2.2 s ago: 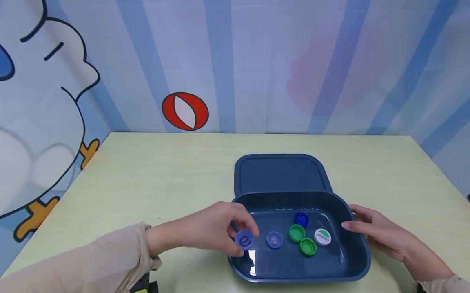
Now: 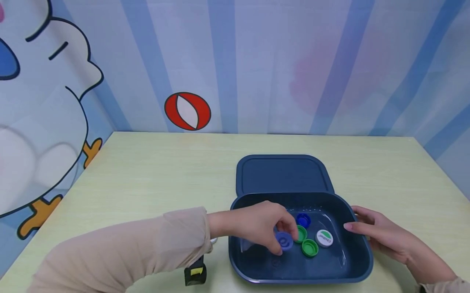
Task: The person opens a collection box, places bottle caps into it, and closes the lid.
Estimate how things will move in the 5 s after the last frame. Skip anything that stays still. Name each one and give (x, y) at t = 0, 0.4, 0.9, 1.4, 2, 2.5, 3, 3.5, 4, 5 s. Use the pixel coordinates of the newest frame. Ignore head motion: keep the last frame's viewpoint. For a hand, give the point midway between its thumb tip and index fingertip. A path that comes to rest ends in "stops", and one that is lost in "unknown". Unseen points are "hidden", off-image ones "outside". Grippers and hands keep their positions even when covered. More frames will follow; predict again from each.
translucent blue bottle cap: (283, 241) (292, 247) (293, 252) (294, 264) (285, 265) stops
left hand: (285, 239) (292, 244) (293, 249) (294, 262) (285, 263) (283, 263) (280, 258) (278, 260) (270, 252) (239, 235)

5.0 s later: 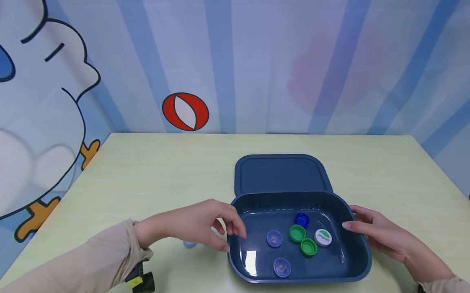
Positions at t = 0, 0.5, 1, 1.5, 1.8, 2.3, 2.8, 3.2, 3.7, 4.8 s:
translucent blue bottle cap: (189, 242) (189, 242) (189, 242) (189, 242) (189, 242) (189, 242) (191, 238) (191, 238) (190, 238) (195, 225)
left hand: (237, 236) (228, 233) (215, 230) (201, 223) (196, 224) (198, 229) (198, 232) (198, 233) (197, 233) (203, 219)

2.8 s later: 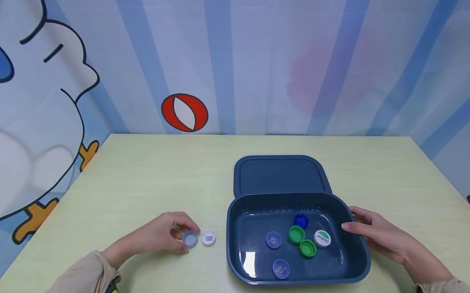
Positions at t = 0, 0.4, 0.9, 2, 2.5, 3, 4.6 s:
translucent blue bottle cap: (190, 239) (189, 239) (189, 240) (194, 227) (204, 224) (214, 224) (242, 228)
left hand: (197, 234) (197, 234) (196, 235) (202, 221) (211, 218) (219, 221) (244, 225)

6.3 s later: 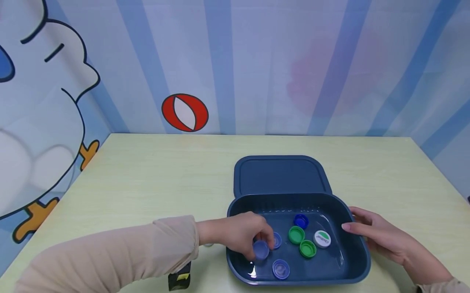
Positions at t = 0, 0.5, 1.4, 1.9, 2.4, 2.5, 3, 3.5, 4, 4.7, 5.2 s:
left hand: (261, 246) (261, 249) (258, 252) (261, 251) (263, 249) (262, 248) (254, 240) (246, 237) (237, 231) (230, 227) (225, 226)

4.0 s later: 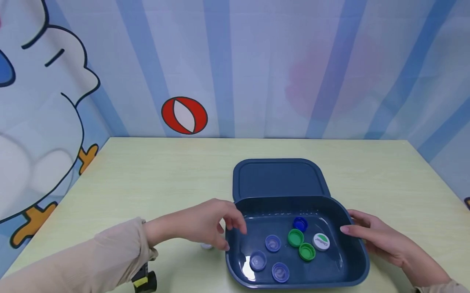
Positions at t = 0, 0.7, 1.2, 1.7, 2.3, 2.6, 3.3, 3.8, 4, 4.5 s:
white bottle cap with gray print: (207, 245) (207, 245) (207, 245) (207, 245) (209, 239) (209, 239) (210, 237) (211, 230) (212, 229) (215, 225)
left hand: (236, 234) (229, 229) (224, 228) (220, 229) (217, 237) (215, 238) (215, 236) (216, 229) (216, 227) (221, 223)

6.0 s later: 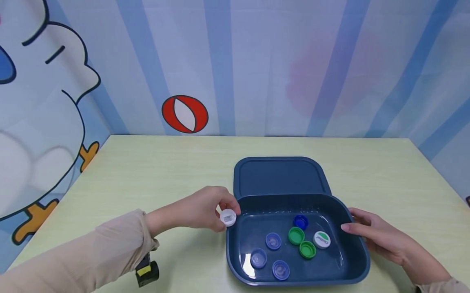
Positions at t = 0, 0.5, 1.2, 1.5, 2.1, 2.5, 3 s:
white bottle cap with gray print: (228, 217) (237, 217) (249, 216) (251, 216) (258, 215) (263, 215) (272, 213)
left hand: (233, 217) (241, 216) (252, 215) (252, 215) (260, 213) (266, 213) (272, 213)

